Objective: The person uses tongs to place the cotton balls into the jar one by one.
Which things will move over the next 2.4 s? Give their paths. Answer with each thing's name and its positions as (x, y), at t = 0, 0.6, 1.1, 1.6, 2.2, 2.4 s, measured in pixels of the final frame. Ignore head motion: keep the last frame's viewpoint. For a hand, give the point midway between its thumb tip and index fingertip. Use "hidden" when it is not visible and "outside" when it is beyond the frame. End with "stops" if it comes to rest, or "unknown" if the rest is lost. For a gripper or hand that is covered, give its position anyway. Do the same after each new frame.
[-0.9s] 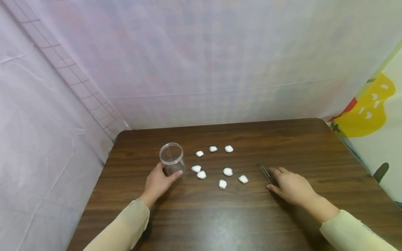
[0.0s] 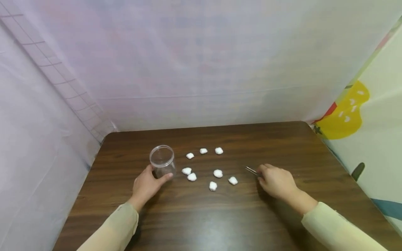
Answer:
metal tweezers: (256, 173) (241, 172) (231, 173) (230, 172) (229, 166) (224, 160)
white cotton ball: (218, 174) (218, 174) (218, 174) (217, 173) (216, 169) (211, 163)
right hand: (264, 175) (248, 173) (242, 173) (240, 171) (239, 164) (234, 159)

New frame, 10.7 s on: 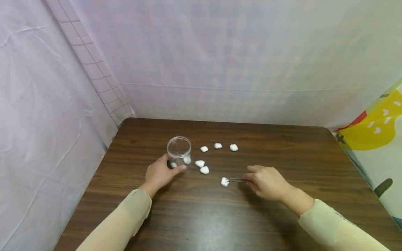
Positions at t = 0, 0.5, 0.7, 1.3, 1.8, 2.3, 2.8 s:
metal tweezers: (238, 180) (237, 180) (237, 180) (238, 180) (238, 179) (240, 177) (236, 162)
white cotton ball: (225, 182) (225, 182) (225, 182) (225, 182) (224, 182) (228, 179) (222, 165)
right hand: (250, 179) (249, 179) (249, 180) (249, 179) (249, 178) (251, 176) (246, 162)

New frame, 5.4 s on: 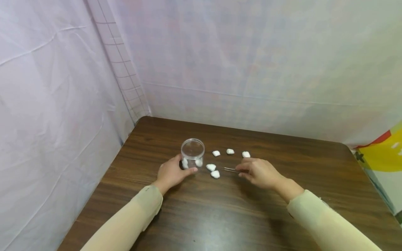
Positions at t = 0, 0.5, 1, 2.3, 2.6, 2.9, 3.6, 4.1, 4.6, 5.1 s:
metal tweezers: (234, 170) (228, 172) (228, 171) (227, 172) (228, 172) (228, 172) (232, 171) (236, 169) (236, 150) (216, 140)
white cotton ball: (215, 174) (215, 174) (215, 174) (215, 174) (215, 174) (215, 174) (220, 174) (223, 172) (222, 152) (203, 143)
right hand: (242, 171) (240, 173) (239, 172) (238, 173) (238, 173) (238, 172) (243, 171) (246, 170) (245, 152) (227, 142)

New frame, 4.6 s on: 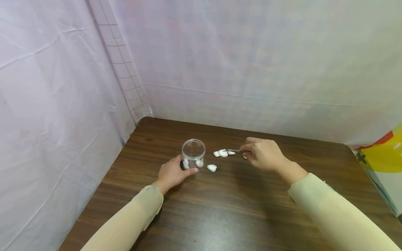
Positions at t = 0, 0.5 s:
metal tweezers: (236, 151) (217, 140)
white cotton ball: (223, 153) (204, 144)
right hand: (246, 153) (228, 142)

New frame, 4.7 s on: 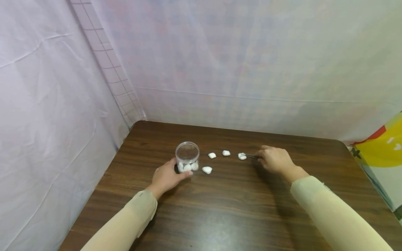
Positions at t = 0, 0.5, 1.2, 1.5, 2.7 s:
metal tweezers: (252, 156) (253, 157) (253, 157) (249, 155) (201, 145)
white cotton ball: (242, 156) (242, 156) (243, 157) (239, 156) (189, 148)
right hand: (261, 157) (261, 158) (262, 157) (258, 157) (212, 145)

